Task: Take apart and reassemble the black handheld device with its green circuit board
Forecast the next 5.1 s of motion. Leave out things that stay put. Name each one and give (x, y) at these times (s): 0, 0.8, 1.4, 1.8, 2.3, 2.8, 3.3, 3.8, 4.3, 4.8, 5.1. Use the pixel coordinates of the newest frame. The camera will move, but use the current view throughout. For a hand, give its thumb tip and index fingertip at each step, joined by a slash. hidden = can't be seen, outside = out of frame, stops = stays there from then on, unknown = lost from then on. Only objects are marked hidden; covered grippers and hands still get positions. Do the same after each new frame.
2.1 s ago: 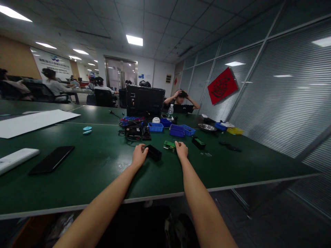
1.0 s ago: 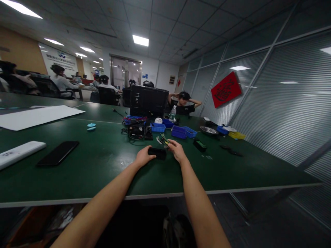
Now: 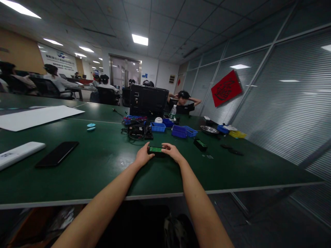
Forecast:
black handheld device casing: (157, 152) (175, 146) (171, 146) (171, 145) (172, 144) (170, 146) (155, 147) (151, 146) (142, 145) (115, 142) (99, 140)
green circuit board: (156, 149) (177, 144) (171, 144) hidden hidden hidden hidden hidden hidden hidden hidden
left hand: (153, 155)/(149, 142) (152, 153)/(149, 143) (151, 153)/(149, 144) (151, 153)/(150, 144) (151, 153)/(150, 145) (151, 153)/(150, 145) (153, 150)/(149, 144) (150, 152)/(147, 144) (139, 152)/(137, 145) (115, 148)/(109, 143) (101, 146)/(92, 142)
right hand: (162, 151)/(162, 144) (176, 145)/(181, 146) (172, 149)/(175, 144) (170, 148)/(175, 143) (174, 149)/(175, 143) (176, 143)/(176, 142) (162, 146)/(159, 147) (159, 150)/(156, 149) (161, 149)/(160, 148) stops

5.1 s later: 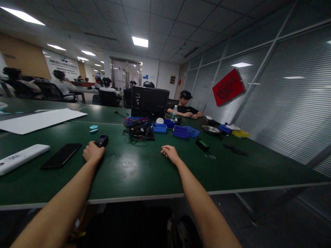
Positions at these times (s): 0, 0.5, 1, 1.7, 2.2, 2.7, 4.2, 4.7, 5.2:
black handheld device casing: (102, 142) (95, 141) (96, 142) (96, 142) (96, 141) (95, 141) (128, 145) (149, 148) (154, 146)
left hand: (103, 147)/(94, 143) (98, 147)/(88, 144) (97, 147)/(88, 144) (98, 147)/(88, 144) (98, 146)/(88, 143) (97, 147)/(88, 143) (130, 149)/(123, 145) (151, 156)/(145, 141) (152, 155)/(151, 154)
right hand: (163, 149)/(162, 148) (164, 149)/(162, 148) (189, 135)/(186, 133) (190, 146)/(187, 143) (189, 127)/(187, 124) (197, 144)/(196, 140) (165, 146)/(164, 147) (159, 146)/(158, 146) (156, 150)/(155, 142)

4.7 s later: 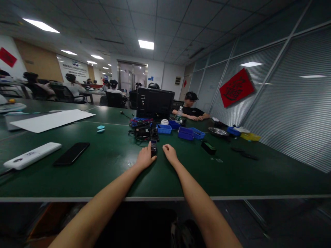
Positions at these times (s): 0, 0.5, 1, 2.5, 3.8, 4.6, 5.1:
black handheld device casing: (154, 149) (158, 147) (176, 144) (165, 149) stops
green circuit board: hidden hidden hidden (175, 142) (181, 145) (184, 145) (186, 145)
left hand: (156, 157)/(150, 142) (156, 156)/(155, 155) (152, 156)/(151, 157) stops
right hand: (164, 147)/(163, 147) (160, 151)/(159, 143) (175, 148)/(182, 144) (167, 146)/(171, 146) (182, 145)/(185, 146) (186, 146)/(188, 147) (184, 146)/(188, 146)

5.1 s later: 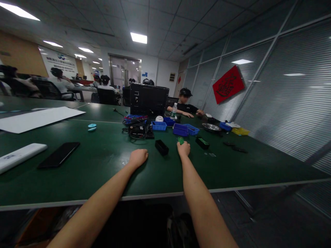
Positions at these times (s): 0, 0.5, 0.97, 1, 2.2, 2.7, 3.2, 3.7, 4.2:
black handheld device casing: (162, 147) (158, 149) (157, 149) (157, 149) (156, 150) (156, 150) (156, 150) (169, 145) (176, 143)
green circuit board: (180, 141) (161, 143) (161, 144) (161, 144) (160, 140) (158, 145) (157, 147) (169, 142) (177, 141)
left hand: (148, 154)/(145, 156) (149, 154)/(145, 156) (153, 154)/(148, 140) (153, 154)/(148, 140) (153, 154)/(150, 145) stops
right hand: (179, 142)/(183, 142) (166, 146)/(165, 142) (164, 148)/(163, 142) (164, 148)/(163, 142) (165, 143)/(164, 138) (162, 148)/(161, 142) (162, 148)/(162, 140) (169, 147)/(173, 143) (179, 143)/(181, 143)

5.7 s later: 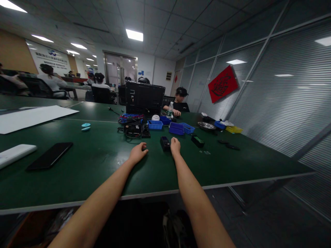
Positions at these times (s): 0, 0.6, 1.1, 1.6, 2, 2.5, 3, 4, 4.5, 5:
black handheld device casing: (165, 144) (145, 144) (142, 144) (126, 142) (97, 139) (87, 140) (97, 139) (148, 144) (150, 144) (169, 140)
left hand: (147, 151)/(147, 145) (150, 149)/(142, 139) (144, 148)/(139, 140) (128, 146)/(123, 140) (101, 143)/(94, 141) (93, 141)/(79, 140) (100, 142)/(94, 142) (151, 152)/(145, 143) (147, 153)/(146, 141) (148, 152)/(145, 140)
right hand: (172, 139)/(171, 138) (151, 147)/(149, 145) (154, 146)/(153, 145) (155, 145)/(154, 145) (155, 146)/(154, 145) (155, 146)/(154, 145) (155, 145)/(155, 144) (156, 144)/(155, 144) (149, 149)/(153, 140) (167, 144)/(173, 139)

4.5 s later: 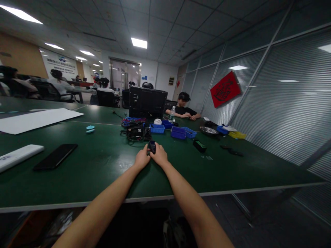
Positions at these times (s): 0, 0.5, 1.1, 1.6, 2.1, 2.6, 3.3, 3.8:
black handheld device casing: (152, 147) (171, 144) (171, 144) (170, 138) (156, 148) (153, 149) stops
right hand: (151, 153)/(155, 143) (169, 148)/(174, 143) (169, 147)/(175, 144) (173, 139)/(173, 139) (164, 145)/(161, 149) (162, 146)/(161, 153) (170, 148)/(173, 145) (176, 146)/(180, 145)

